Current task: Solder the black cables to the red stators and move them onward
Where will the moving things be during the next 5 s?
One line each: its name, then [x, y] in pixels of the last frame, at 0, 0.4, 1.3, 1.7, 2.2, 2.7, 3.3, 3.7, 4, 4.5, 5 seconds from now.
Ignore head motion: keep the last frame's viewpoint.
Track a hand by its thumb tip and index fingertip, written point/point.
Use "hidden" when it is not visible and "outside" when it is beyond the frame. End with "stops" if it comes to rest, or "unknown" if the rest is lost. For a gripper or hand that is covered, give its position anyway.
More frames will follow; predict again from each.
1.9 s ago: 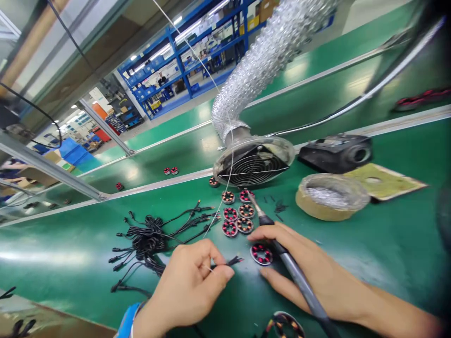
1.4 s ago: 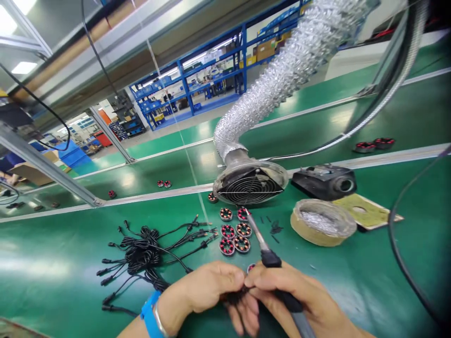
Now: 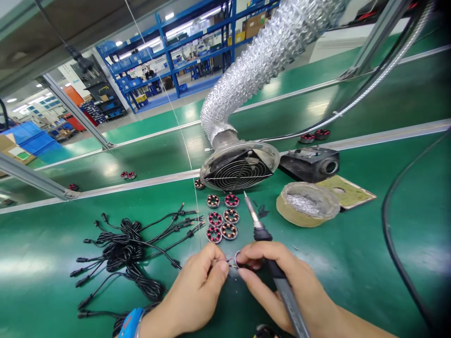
soldering iron: [278, 275] [273, 284] [267, 278] [310, 272] [324, 272] [319, 280] [320, 280] [271, 279] [272, 276] [280, 267] [260, 268]
black cable: [225, 263] [220, 267] [214, 268] [222, 255] [226, 256] [227, 256] [227, 258] [228, 258] [229, 258] [230, 258] [227, 255]
thin solder wire: [176, 117] [175, 118] [157, 129] [165, 132] [170, 141] [170, 142] [170, 142] [169, 142] [168, 141] [164, 141] [164, 144]
left hand: [226, 260]/[223, 275] [227, 267]/[225, 278] [234, 268]/[229, 279] [223, 252]/[221, 259] [224, 253]/[223, 262] [225, 252]/[223, 263] [227, 252]/[223, 264] [231, 255]/[225, 269] [232, 255]/[228, 270] [234, 257]/[226, 267] [233, 254]/[222, 264]
right hand: [245, 270]/[244, 263] [247, 269]/[238, 265] [245, 262]/[234, 266] [270, 251]/[254, 230] [285, 261]/[272, 260] [284, 267]/[270, 268] [278, 264]/[260, 247] [247, 259]/[229, 255] [249, 259]/[233, 257] [255, 260]/[242, 251] [246, 256]/[229, 244]

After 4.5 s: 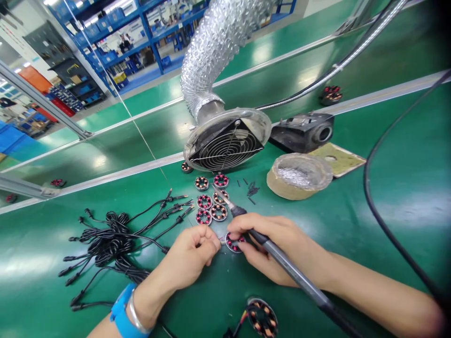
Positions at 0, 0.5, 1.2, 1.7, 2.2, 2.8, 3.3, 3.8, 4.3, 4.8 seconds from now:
soldering iron: [269, 246] [249, 248] [323, 259] [326, 259] [333, 265] [291, 257] [269, 266] [265, 260] [260, 247] [312, 265]
thin solder wire: [133, 120] [134, 124] [139, 120] [141, 120] [141, 119] [133, 118] [129, 107] [126, 114] [125, 118] [125, 118]
right hand: [244, 241]/[229, 235] [234, 237]/[216, 228] [283, 254]/[260, 251] [286, 254]/[261, 251] [288, 260]/[265, 255] [252, 236]/[237, 232] [244, 252]/[227, 254] [243, 243]/[228, 246] [237, 238]/[225, 235] [271, 253]/[245, 233]

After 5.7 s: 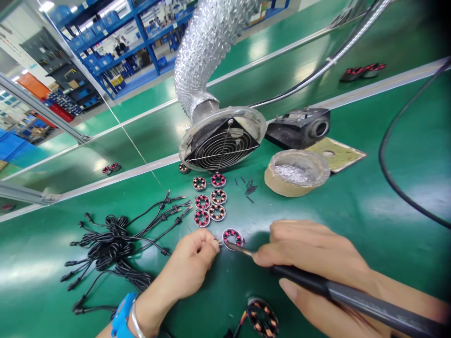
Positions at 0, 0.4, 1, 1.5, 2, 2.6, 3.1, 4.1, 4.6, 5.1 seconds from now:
soldering iron: [328, 289] [340, 289] [334, 291] [337, 289] [331, 276] [259, 266] [253, 252] [329, 287] [333, 292] [336, 296]
red stator: [233, 239] [233, 239] [233, 239] [233, 239] [233, 239] [227, 241] [223, 242] [230, 241] stops
left hand: [220, 240]/[213, 254] [222, 241]/[214, 254] [223, 242]/[215, 255] [227, 241]/[216, 255] [223, 241]/[216, 255] [222, 240]/[214, 258] [219, 246]/[221, 258] stops
right hand: [286, 275]/[259, 270] [296, 269]/[270, 269] [289, 275]/[265, 272] [293, 275]/[271, 270] [285, 271]/[264, 267] [234, 245]/[214, 245] [235, 243]/[218, 241] [287, 275]/[264, 271] unknown

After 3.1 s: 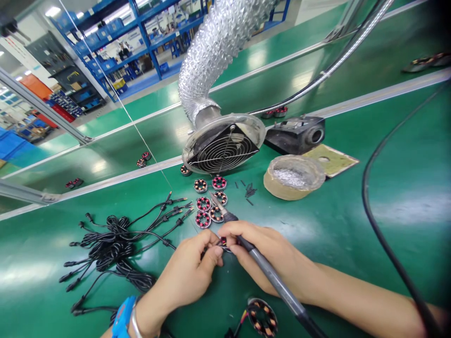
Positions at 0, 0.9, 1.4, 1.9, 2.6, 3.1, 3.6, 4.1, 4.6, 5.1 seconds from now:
soldering iron: [254, 252] [326, 282] [329, 286] [332, 290] hidden hidden hidden [368, 238] [254, 254] [258, 261]
thin solder wire: [133, 124] [132, 126] [133, 127] [133, 127] [132, 127] [133, 127] [132, 126] [134, 123] [128, 121] [124, 128]
right hand: [236, 243]/[220, 240] [287, 272]/[265, 268] unknown

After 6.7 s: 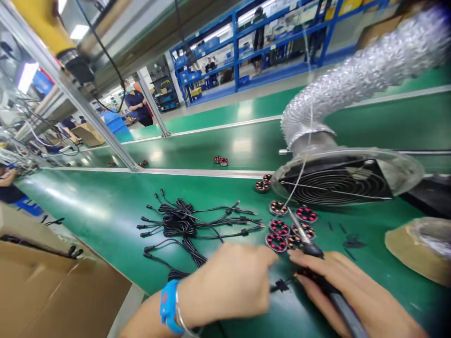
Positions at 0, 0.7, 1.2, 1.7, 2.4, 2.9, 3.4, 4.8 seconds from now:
soldering iron: [335, 297] [246, 187] [218, 152] [230, 143] [376, 229] outside outside [373, 323]
red stator: [304, 272] hidden hidden hidden [221, 144] stops
black cable: [279, 286] [205, 296] [168, 149] [198, 136] [191, 136] stops
thin solder wire: [310, 131] [215, 110] hidden hidden [251, 147] [243, 129] [256, 134] [249, 97]
red stator: [218, 161] [218, 161] [218, 161] [193, 157] [236, 181] [249, 190] stops
red stator: [224, 161] [224, 161] [224, 161] [197, 157] [241, 183] [262, 192] stops
copper-wound stator: outside outside outside outside outside outside [349, 113] [293, 262]
copper-wound stator: outside outside outside outside outside outside hidden [338, 300]
left hand: [260, 277]/[274, 270] [178, 302]/[178, 293] [162, 159]/[161, 156] [201, 162]/[196, 158] [243, 189]/[236, 184] [267, 155]/[263, 148] [271, 150]/[266, 147] [294, 278]/[294, 288]

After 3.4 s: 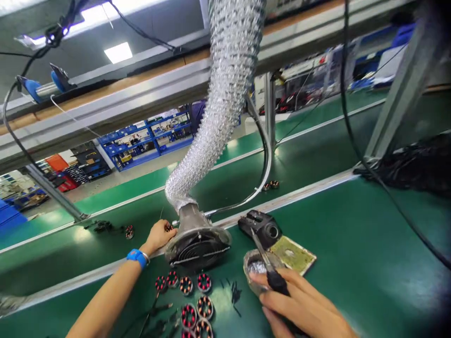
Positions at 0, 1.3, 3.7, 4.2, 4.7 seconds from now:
soldering iron: [278, 286] outside hidden hidden outside
thin solder wire: [161, 214] [127, 207] hidden hidden hidden
copper-wound stator: [168, 227] outside hidden hidden hidden
left hand: [175, 225]/[173, 222] outside unknown
right hand: [276, 304]/[262, 303] outside unknown

